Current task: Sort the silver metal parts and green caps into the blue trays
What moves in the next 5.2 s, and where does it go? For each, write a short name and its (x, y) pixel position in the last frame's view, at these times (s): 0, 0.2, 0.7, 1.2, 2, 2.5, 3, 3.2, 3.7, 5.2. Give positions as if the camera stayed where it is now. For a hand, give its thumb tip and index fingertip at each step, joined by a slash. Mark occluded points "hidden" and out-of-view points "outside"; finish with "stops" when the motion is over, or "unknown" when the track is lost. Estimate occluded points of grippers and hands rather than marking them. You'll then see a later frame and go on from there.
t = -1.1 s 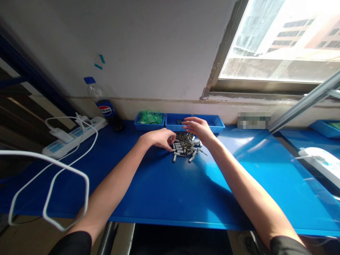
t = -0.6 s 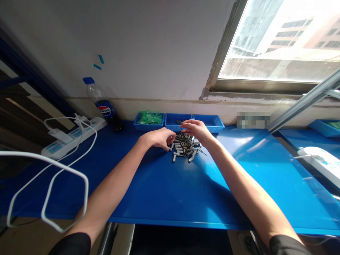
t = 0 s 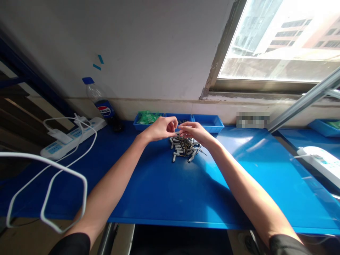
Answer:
silver metal cylinder: (174, 158) (174, 158) (174, 158) (166, 157) (181, 130) (179, 131) (180, 123) hidden hidden hidden
left hand: (177, 136)/(175, 131) (180, 133)/(176, 130) (176, 156)/(173, 147) (169, 156)/(173, 149) (180, 133)/(180, 130) (179, 135)/(176, 134) (175, 155)/(176, 152) (173, 156)/(176, 153) (174, 153)/(174, 153) (169, 144)/(171, 143)
right hand: (179, 127)/(179, 129) (180, 129)/(179, 129) (185, 122)/(184, 120) (184, 124)/(183, 123) (180, 127)/(180, 128) (181, 128)/(182, 127) (183, 123)/(184, 121) stops

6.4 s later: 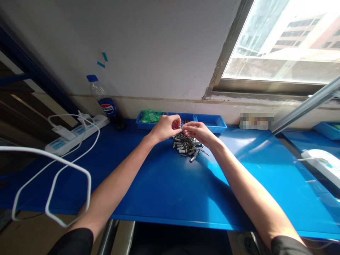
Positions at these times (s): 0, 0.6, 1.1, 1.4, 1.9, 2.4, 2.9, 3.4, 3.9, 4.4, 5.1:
thin metal pin: hidden hidden hidden (177, 133) (183, 129) (201, 122) hidden hidden hidden hidden hidden
silver metal cylinder: hidden hidden hidden hidden hidden hidden (175, 135) (185, 127) (187, 125) hidden hidden
left hand: (181, 130)/(180, 128) (174, 140)/(181, 139) (173, 139)/(177, 140) (174, 135)/(179, 135) (182, 130)/(182, 127) (171, 136)/(175, 135) (172, 135)/(177, 134) (184, 128)/(183, 126) (187, 127)/(185, 125) (173, 137)/(181, 135) (176, 136)/(179, 135)
right hand: (183, 127)/(183, 128) (189, 121)/(187, 120) (188, 121)/(186, 122) (188, 122)/(186, 123) (184, 130)/(183, 129) (201, 119)/(201, 118) (201, 121)/(199, 120) (192, 121)/(190, 123) (189, 124)/(189, 123) (190, 120)/(189, 118) (201, 131)/(198, 129)

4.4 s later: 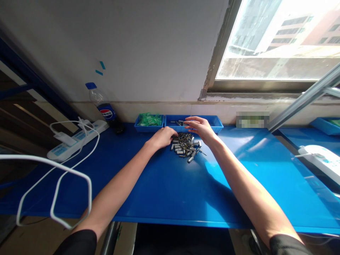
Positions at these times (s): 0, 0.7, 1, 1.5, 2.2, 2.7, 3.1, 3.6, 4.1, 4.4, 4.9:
thin metal pin: hidden hidden hidden (174, 136) (187, 134) hidden hidden hidden hidden hidden hidden
thin metal pin: hidden hidden hidden hidden hidden hidden hidden (176, 134) (189, 132) (190, 133) hidden
left hand: (171, 138)/(179, 137) (174, 137)/(177, 137) (173, 136)/(178, 135) (171, 137)/(177, 136) (183, 135)/(183, 134) (168, 140)/(174, 140) (168, 140)/(173, 141) (175, 135)/(178, 134) (190, 132)/(187, 128) (191, 135)/(189, 132) (175, 138)/(178, 136)
right hand: (186, 122)/(186, 120) (197, 132)/(195, 131) (196, 132)/(194, 131) (197, 131)/(194, 130) (190, 136)/(189, 133) (199, 129)/(201, 121) (200, 129)/(198, 125) (198, 130)/(195, 128) (192, 135)/(191, 133) (192, 135)/(192, 132) (200, 130)/(201, 121)

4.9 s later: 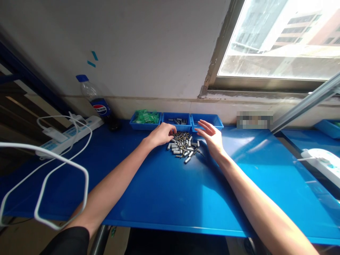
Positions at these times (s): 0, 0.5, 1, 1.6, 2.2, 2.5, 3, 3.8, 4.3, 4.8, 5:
thin metal pin: hidden (173, 132) (187, 133) hidden hidden hidden hidden hidden hidden hidden hidden
thin metal pin: hidden hidden hidden hidden (176, 134) (182, 130) (189, 133) (196, 127) hidden hidden hidden
thin metal pin: hidden hidden hidden hidden hidden hidden hidden hidden (183, 131) (188, 133) (191, 133)
left hand: (172, 137)/(176, 135) (172, 134)/(176, 131) (187, 135)/(187, 129) (175, 136)/(178, 135) (173, 135)/(180, 132) (181, 131)/(185, 127) (190, 137)/(189, 131) (170, 136)/(174, 135) (182, 132)/(186, 128) (186, 136)/(191, 131) (183, 135)/(186, 132)
right hand: (198, 130)/(200, 120) (198, 130)/(197, 124) (191, 134)/(190, 133) (199, 129)/(200, 122) (198, 129)/(197, 126) (196, 130)/(194, 127) (191, 135)/(189, 133) (199, 128)/(198, 127) (194, 130)/(193, 128) (189, 135)/(188, 134) (194, 132)/(193, 131)

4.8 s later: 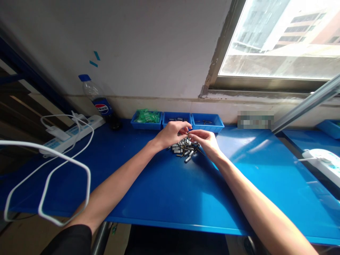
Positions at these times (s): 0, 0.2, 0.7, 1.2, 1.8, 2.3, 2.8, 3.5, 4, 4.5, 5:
thin metal pin: hidden hidden hidden (175, 131) (189, 129) (197, 126) hidden hidden hidden hidden hidden
left hand: (187, 135)/(191, 130) (183, 134)/(187, 132) (174, 137)/(178, 136) (173, 132)/(178, 131) (187, 131)/(186, 128) (180, 135)/(184, 132) (174, 135)/(181, 133) (178, 131)/(186, 128) (174, 135)/(179, 134) (174, 136)/(178, 132) (173, 134)/(180, 129)
right hand: (190, 135)/(188, 134) (194, 131)/(193, 130) (203, 127)/(203, 124) (201, 127)/(202, 125) (194, 131)/(192, 128) (199, 128)/(198, 127) (203, 127)/(203, 123) (198, 129)/(197, 127) (197, 130)/(195, 128) stops

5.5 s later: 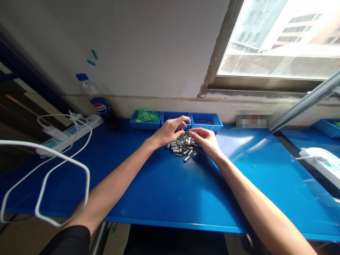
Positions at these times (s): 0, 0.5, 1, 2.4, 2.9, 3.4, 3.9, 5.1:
thin metal pin: (188, 131) (199, 123) hidden hidden hidden hidden hidden hidden
thin metal pin: hidden hidden hidden hidden (175, 132) (187, 131) hidden hidden
left hand: (184, 132)/(190, 123) (171, 135)/(179, 134) (169, 135)/(174, 136) (174, 134)/(179, 132) (171, 133)/(179, 130) (186, 133)/(189, 127) (178, 137)/(182, 137) (173, 136)/(178, 135)
right hand: (191, 132)/(189, 131) (201, 127)/(202, 124) (203, 127)/(204, 124) (198, 129)/(200, 119) (197, 129)/(197, 122) (190, 133)/(189, 132) (200, 127)/(202, 121) (197, 128)/(196, 125)

